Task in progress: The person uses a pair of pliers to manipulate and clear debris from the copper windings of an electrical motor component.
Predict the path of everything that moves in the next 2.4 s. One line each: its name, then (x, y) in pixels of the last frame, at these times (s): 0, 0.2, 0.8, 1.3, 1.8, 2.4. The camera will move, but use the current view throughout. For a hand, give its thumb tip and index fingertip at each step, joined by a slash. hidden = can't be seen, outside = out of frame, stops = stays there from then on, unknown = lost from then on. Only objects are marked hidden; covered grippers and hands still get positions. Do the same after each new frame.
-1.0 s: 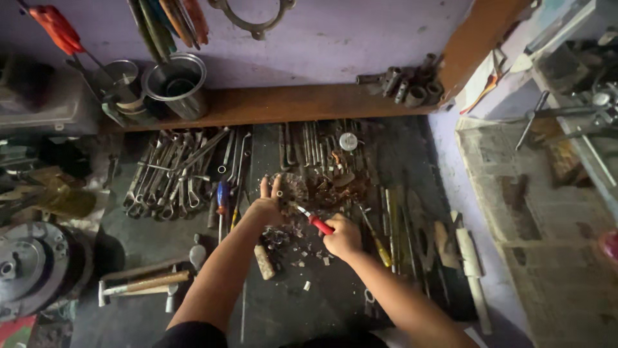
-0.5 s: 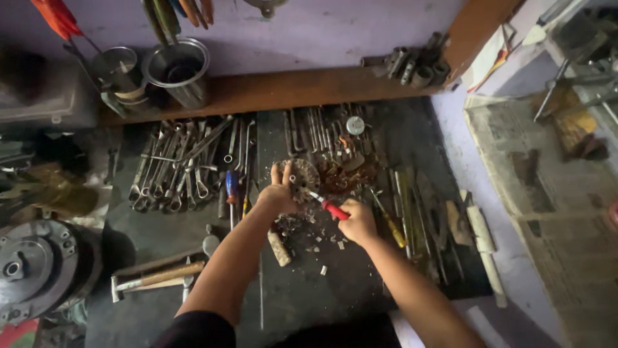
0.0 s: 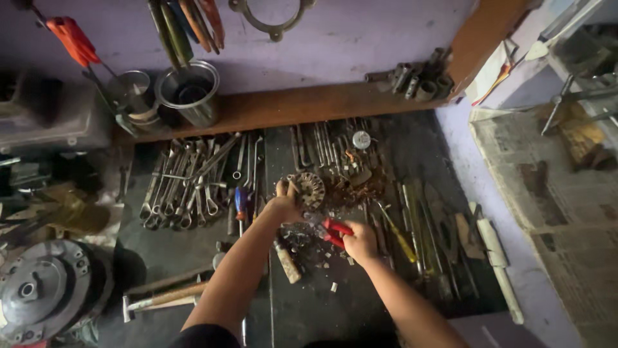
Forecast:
red-handled pliers: (330, 231) (333, 212) (342, 215) (328, 199) (339, 216) (340, 221)
left hand: (305, 222)/(303, 198) (316, 219)/(306, 188) (315, 221)/(288, 179) (314, 220)/(290, 174) (312, 221)/(292, 173) (309, 224)/(294, 172)
right hand: (348, 234)/(342, 232) (342, 224)/(341, 220) (340, 207)/(346, 213) (326, 198)/(340, 203) (326, 199)/(341, 204) (331, 219)/(337, 216)

